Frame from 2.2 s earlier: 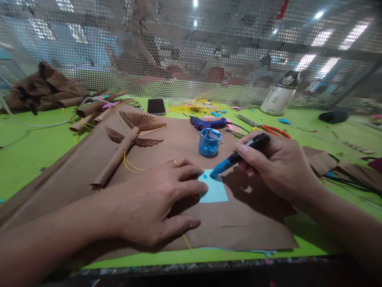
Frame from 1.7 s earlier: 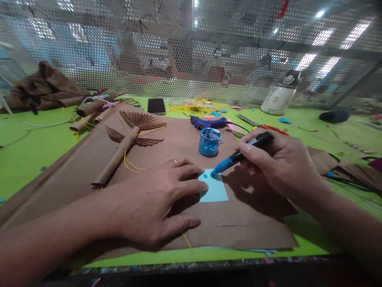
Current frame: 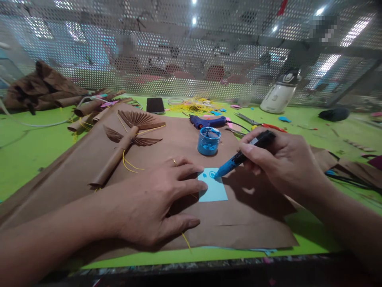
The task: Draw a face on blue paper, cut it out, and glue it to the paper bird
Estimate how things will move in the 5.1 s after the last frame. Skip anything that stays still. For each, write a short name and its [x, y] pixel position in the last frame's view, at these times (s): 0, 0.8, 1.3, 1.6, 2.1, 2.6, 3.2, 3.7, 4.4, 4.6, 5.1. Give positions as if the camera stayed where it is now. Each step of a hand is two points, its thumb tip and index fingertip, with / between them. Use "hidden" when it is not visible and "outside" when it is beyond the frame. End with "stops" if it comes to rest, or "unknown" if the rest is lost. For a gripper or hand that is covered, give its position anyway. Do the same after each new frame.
black marker with blue paint-covered tip: [244, 155] [248, 114] [219, 120] [244, 110] [252, 130] [244, 151] [236, 154] [234, 155] [232, 156] stops
left hand: [199, 222]/[202, 200] [196, 230]/[203, 199] [193, 230]/[203, 199] [194, 229]/[203, 199] [196, 226]/[204, 199] [198, 224]/[207, 194] [199, 219]/[207, 195] stops
right hand: [240, 144]/[245, 156] [253, 98]/[256, 111] [215, 111]/[223, 123] [248, 94]/[251, 107] [257, 114]/[260, 126] [242, 140]/[247, 159] [232, 147]/[234, 156] [230, 148]/[232, 157] stops

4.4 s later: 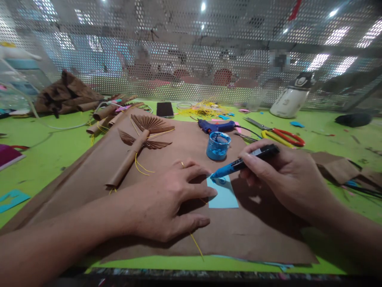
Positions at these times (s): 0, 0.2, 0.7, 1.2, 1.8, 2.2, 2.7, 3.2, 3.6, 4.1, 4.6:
black marker with blue paint-covered tip: [244, 162] [243, 162] [243, 162] [245, 161] [248, 161] [251, 160] [247, 162] [251, 163] [267, 140] [232, 128] [254, 121]
right hand: [241, 156]/[244, 165] [240, 156]/[243, 164] [241, 155]/[243, 165] [242, 154]/[245, 166] [245, 153]/[246, 165] [248, 150]/[250, 161] [244, 156]/[247, 168] [247, 153]/[251, 167] [272, 128]/[271, 137] [227, 117]/[237, 133] [255, 107]/[260, 124]

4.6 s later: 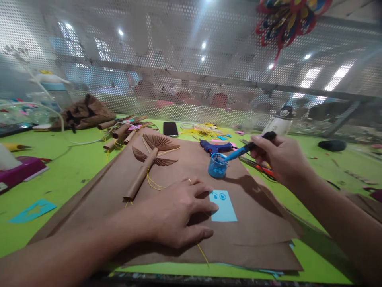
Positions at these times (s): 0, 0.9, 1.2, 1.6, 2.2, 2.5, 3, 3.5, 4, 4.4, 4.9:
black marker with blue paint-covered tip: [248, 147] [242, 176] [239, 178] [239, 179] [239, 180] [241, 180] [241, 180] stops
right hand: [248, 137]/[253, 150] [241, 167]/[244, 178] [238, 170]/[241, 181] [237, 171]/[240, 182] [238, 172]/[241, 182] [237, 172]/[240, 182] [239, 171]/[242, 181] [238, 171]/[244, 184] [240, 171]/[245, 182] stops

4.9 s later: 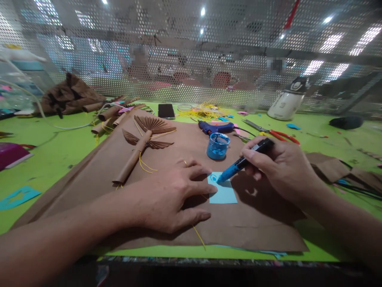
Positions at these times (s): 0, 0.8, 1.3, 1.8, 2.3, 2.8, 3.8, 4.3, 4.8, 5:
black marker with blue paint-covered tip: [245, 161] [246, 158] [248, 156] [249, 155] [250, 120] [238, 125] [243, 158] [240, 159] stops
right hand: [242, 150]/[246, 160] [242, 151]/[245, 160] [244, 147]/[250, 158] [247, 145]/[250, 156] [248, 110]/[251, 120] [237, 115]/[245, 129] [241, 148]/[242, 155] [239, 152]/[240, 160] stops

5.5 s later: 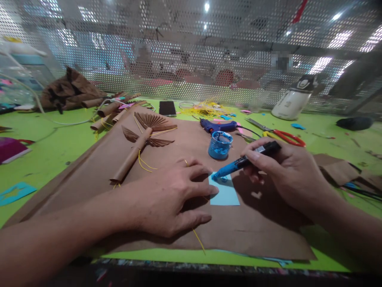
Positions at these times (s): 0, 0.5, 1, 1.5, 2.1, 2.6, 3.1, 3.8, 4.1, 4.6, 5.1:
black marker with blue paint-covered tip: [246, 160] [249, 161] [247, 162] [248, 161] [251, 160] [251, 162] [248, 163] [250, 163] [253, 160] [252, 160] [261, 133]
right hand: [244, 151]/[245, 160] [244, 153]/[248, 161] [243, 154]/[246, 163] [244, 154]/[248, 161] [248, 154]/[250, 161] [250, 157]/[252, 164] [249, 159]/[250, 164] [248, 156]/[252, 162] [250, 153]/[253, 160] [249, 154]/[252, 159] [263, 123]/[268, 127]

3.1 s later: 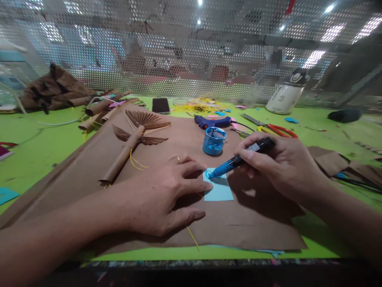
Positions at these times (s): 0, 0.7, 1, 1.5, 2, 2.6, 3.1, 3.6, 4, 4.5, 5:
black marker with blue paint-covered tip: [241, 159] [243, 158] [245, 155] [244, 155] [253, 127] [226, 117] [244, 111] [252, 142] [245, 152] [241, 153] [238, 154]
right hand: [242, 154]/[242, 160] [241, 151]/[244, 157] [242, 148]/[245, 155] [242, 149]/[244, 154] [254, 117]/[259, 122] [223, 108]/[229, 118] [247, 97]/[250, 106] [256, 128]/[255, 141] [245, 141]/[246, 148] [239, 144]/[241, 151] [237, 148]/[239, 154]

